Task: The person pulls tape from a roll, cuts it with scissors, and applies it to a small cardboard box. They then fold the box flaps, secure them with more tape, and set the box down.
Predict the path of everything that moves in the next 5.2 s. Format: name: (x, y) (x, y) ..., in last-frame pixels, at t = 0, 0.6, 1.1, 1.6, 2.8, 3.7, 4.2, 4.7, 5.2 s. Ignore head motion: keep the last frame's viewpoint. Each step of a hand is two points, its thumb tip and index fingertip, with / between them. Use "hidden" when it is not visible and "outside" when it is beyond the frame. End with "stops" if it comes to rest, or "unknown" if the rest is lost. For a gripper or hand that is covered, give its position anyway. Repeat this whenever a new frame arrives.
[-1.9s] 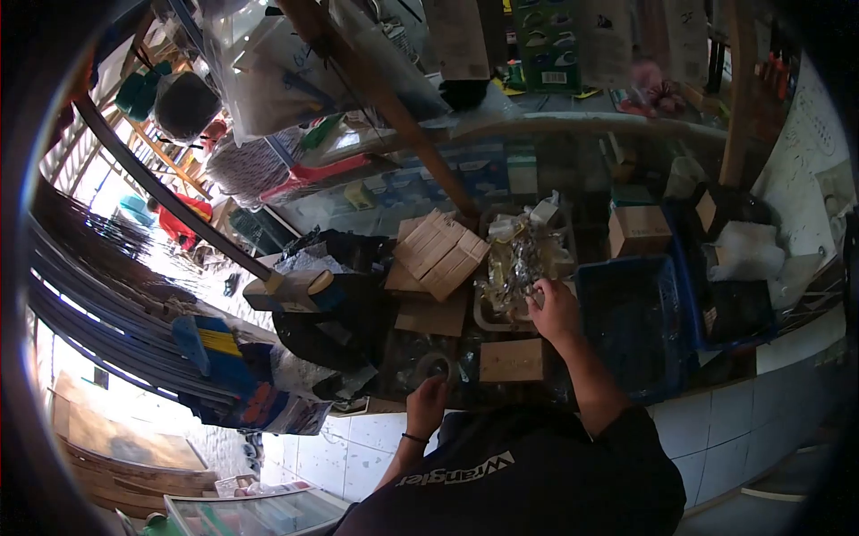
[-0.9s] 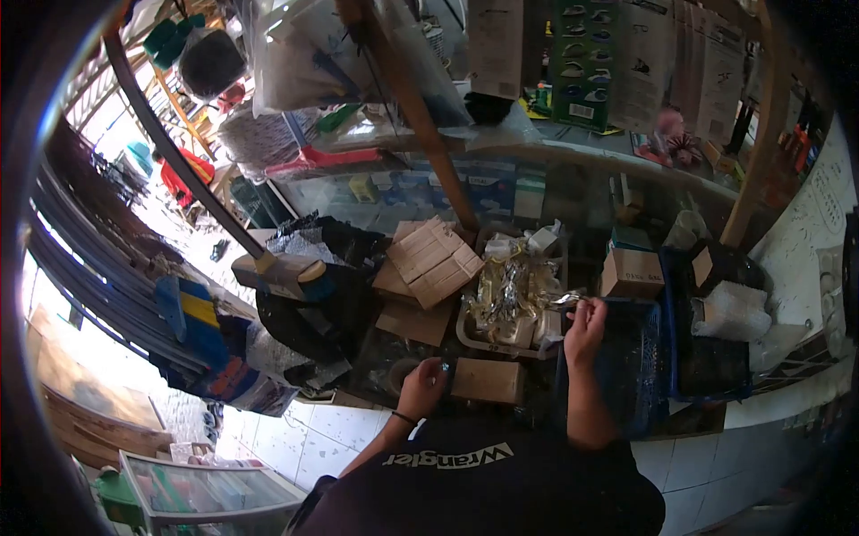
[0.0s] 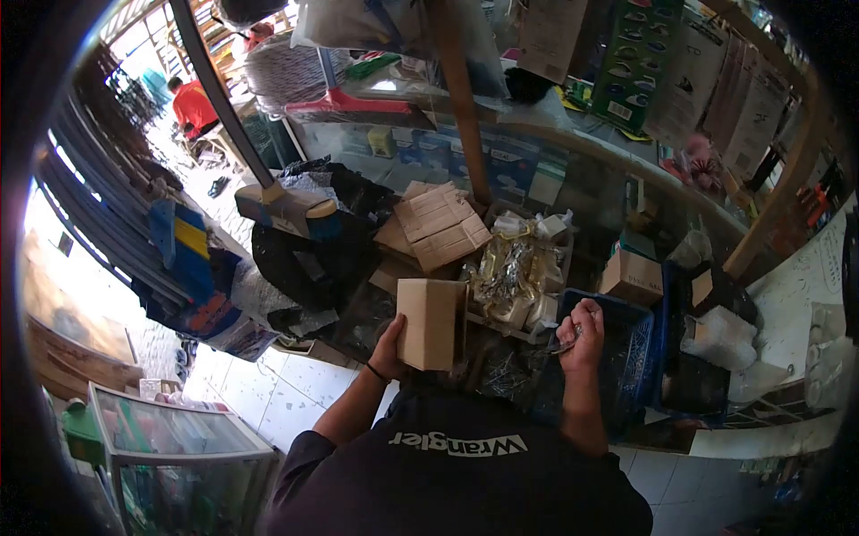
small brown cardboard box: (429, 324) (457, 327) (461, 333) (462, 336) (468, 352) (465, 344) (468, 341) (444, 357) (422, 351)
small plastic-wrapped metal part: (565, 339) (501, 355) (486, 361) hidden hidden hidden hidden hidden hidden
left hand: (398, 316)/(425, 315) (426, 310)/(462, 312) (436, 314)/(468, 319) (437, 316)/(465, 323) (441, 334)/(469, 340) (438, 329)/(462, 335) (433, 324)/(458, 329) (420, 343)/(448, 348) (398, 335)/(430, 343)
right hand: (589, 306)/(582, 303) (497, 366)/(491, 336) (487, 376)/(485, 362) (480, 343)/(487, 307) (514, 324)/(516, 318) (484, 335)/(487, 321) (490, 370)/(517, 338) (455, 417)/(475, 337) (427, 404)/(443, 345)

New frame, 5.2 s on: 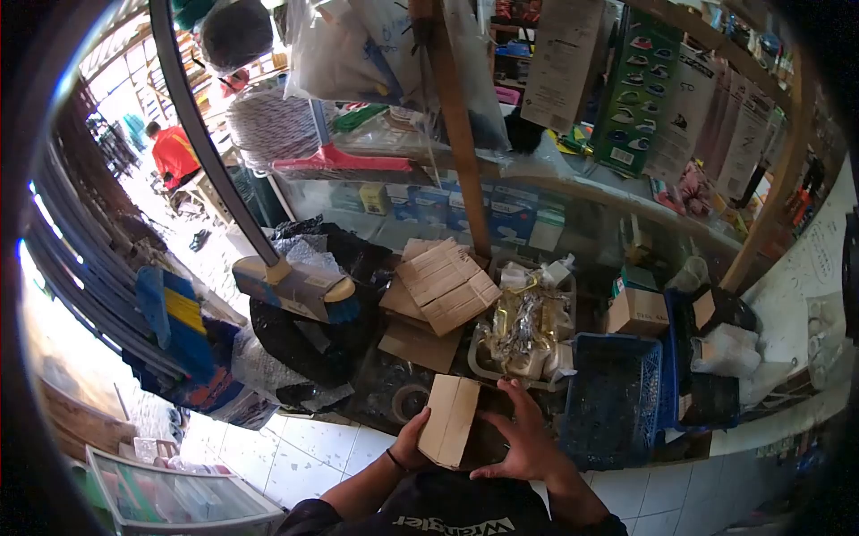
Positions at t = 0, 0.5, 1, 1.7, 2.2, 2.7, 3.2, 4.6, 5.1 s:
small brown cardboard box: (456, 421) (432, 424) (408, 420) (430, 423) (479, 421) (499, 430) (501, 420) (483, 413) (483, 413)
left hand: (425, 405)/(457, 408) (414, 406)/(439, 413) (389, 403)/(416, 414) (399, 408)/(428, 413) (469, 437)/(454, 406) (490, 452)/(501, 420) (484, 430)/(500, 407) (437, 438)/(430, 443) (407, 437)/(408, 439)
right hand: (474, 473)/(482, 415) (417, 477)/(444, 423) (395, 442)/(413, 417) (439, 431)/(463, 407) (503, 424)/(499, 413) (528, 420)/(512, 423) (524, 432)/(517, 432) (508, 469)/(510, 458) (498, 472)/(493, 463)

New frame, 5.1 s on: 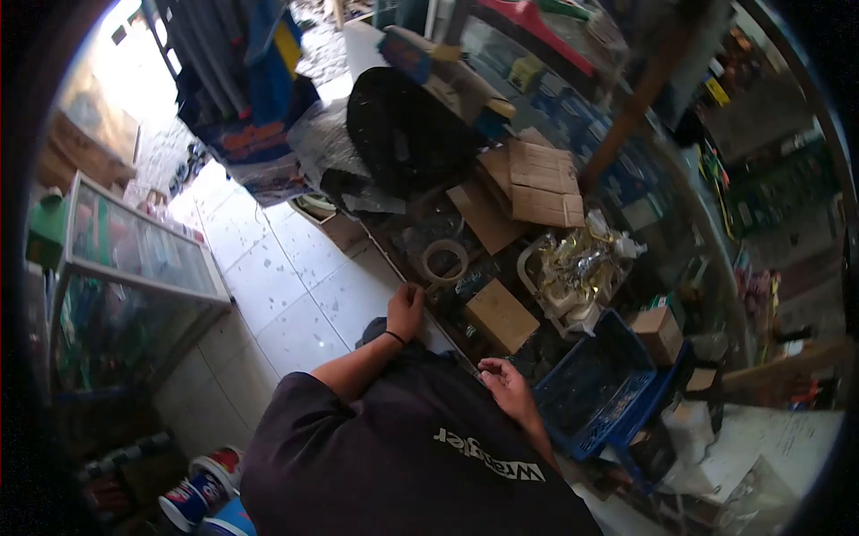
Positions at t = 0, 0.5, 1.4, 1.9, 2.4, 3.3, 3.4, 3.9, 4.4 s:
roll of clear tape: (444, 261) (444, 260) (456, 278) (437, 282) (396, 279) (392, 299) (389, 297) (383, 287) (383, 281)
left hand: (420, 288)/(417, 291) (388, 243)/(391, 248) (458, 245)/(453, 244) (441, 246)/(442, 246) (407, 226)/(405, 229) (409, 249)/(409, 251) (409, 249)/(407, 250) (397, 237)/(394, 241) (396, 228)/(393, 231)
right hand: (484, 375)/(483, 363) (430, 284)/(439, 273) (457, 281)/(461, 286) (431, 268)/(430, 274) (373, 278)/(382, 278) (434, 305)/(449, 304) (433, 305)/(448, 302) (438, 298)/(449, 300) (442, 293)/(452, 293)

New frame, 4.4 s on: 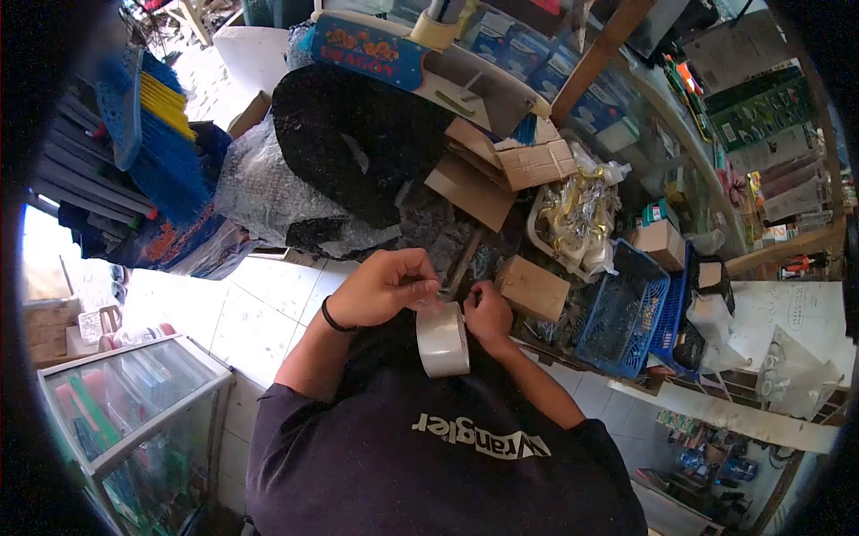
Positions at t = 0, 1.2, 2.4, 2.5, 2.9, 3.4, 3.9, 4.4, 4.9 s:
roll of clear tape: (442, 340) (441, 352) (593, 382) (594, 388) (601, 391) stops
left hand: (437, 285)/(432, 288) (436, 294)/(431, 296) (608, 331)/(601, 326) (612, 337)/(606, 333) (622, 341)/(614, 338) (630, 344)/(621, 345) (628, 339)/(620, 338) stops
right hand: (469, 295)/(477, 289) (498, 364)/(501, 361) (627, 376)/(620, 336) (633, 380)/(627, 339) (654, 391)/(643, 352) (661, 384)/(647, 349) (662, 381)/(648, 348) (660, 376)/(646, 345) (662, 370)/(648, 346)

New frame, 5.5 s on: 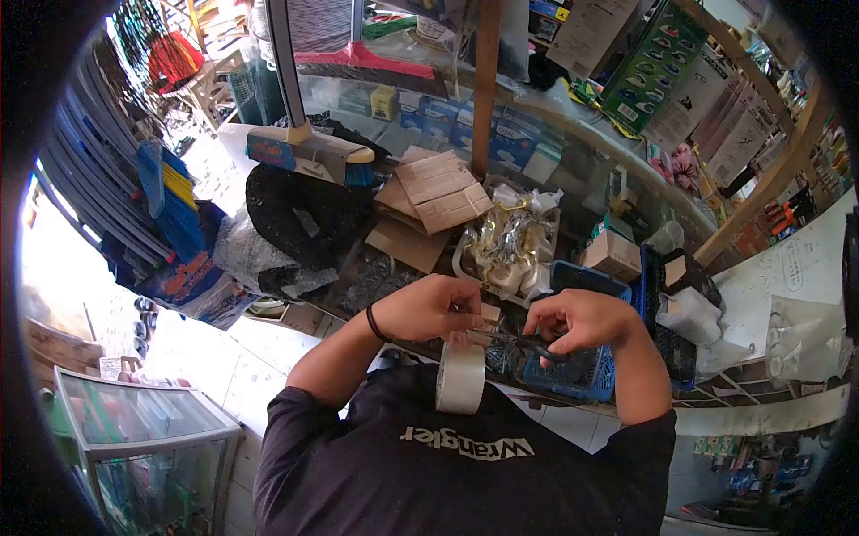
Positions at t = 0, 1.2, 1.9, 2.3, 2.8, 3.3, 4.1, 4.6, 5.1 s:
roll of clear tape: (460, 379) (475, 389) (478, 392) (486, 397) (495, 399) (369, 406) (287, 383) (349, 343) (383, 304)
black-handled scissors: (521, 340) (532, 352) (529, 351) (547, 354) (530, 386) (418, 360) hidden hidden hidden
cut strip of clear tape: hidden hidden hidden hidden hidden hidden hidden (291, 293) (249, 289)
left hand: (480, 322)/(475, 323) (503, 331)/(496, 330) (511, 338)/(502, 337) (519, 332)/(510, 345) (505, 330)/(499, 358) (338, 327)/(371, 361) (251, 321)/(289, 345) (292, 297)/(300, 282) (266, 313)/(235, 277)
right hand: (555, 354)/(532, 336) (564, 374)/(546, 346) (559, 365)/(538, 345) (574, 368)/(553, 349) (551, 414)/(542, 400) (414, 369)/(422, 358) (359, 345)/(362, 355) (336, 355)/(344, 359) (332, 321)/(342, 322)

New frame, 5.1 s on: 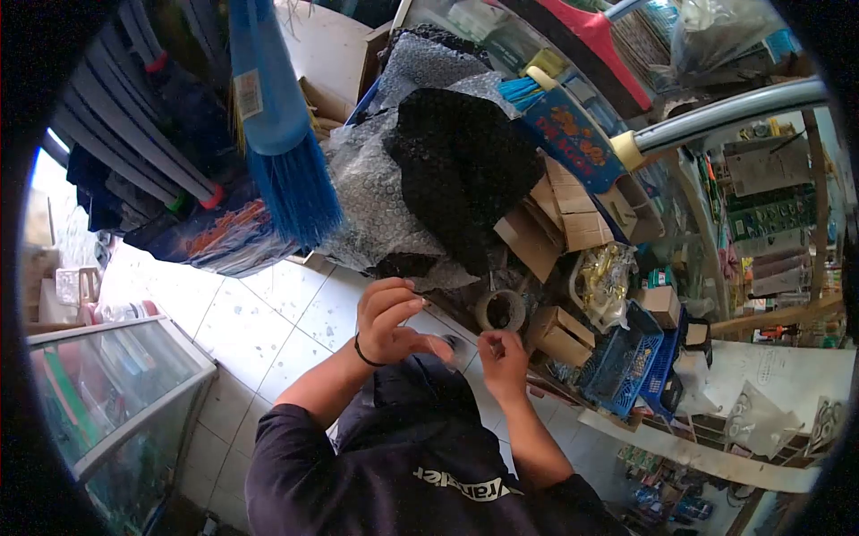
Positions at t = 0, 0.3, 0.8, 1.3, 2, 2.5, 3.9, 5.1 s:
cut strip of clear tape: (432, 319) (442, 354) (482, 366) (547, 361) (597, 355) (594, 355) (599, 347) (612, 353)
left hand: (451, 352)/(420, 301) (445, 371)/(446, 336) (479, 381)/(489, 346) (543, 364)/(545, 344) (588, 359)/(605, 340) (567, 349)/(583, 334) (563, 355)/(589, 344) (564, 355)/(590, 344)
right hand: (479, 338)/(481, 336) (460, 366)/(443, 380) (490, 379)/(483, 381) (678, 402)/(675, 396) (594, 356)/(599, 351) (588, 351)/(600, 351) (595, 353)/(606, 347) (613, 362)/(615, 353)

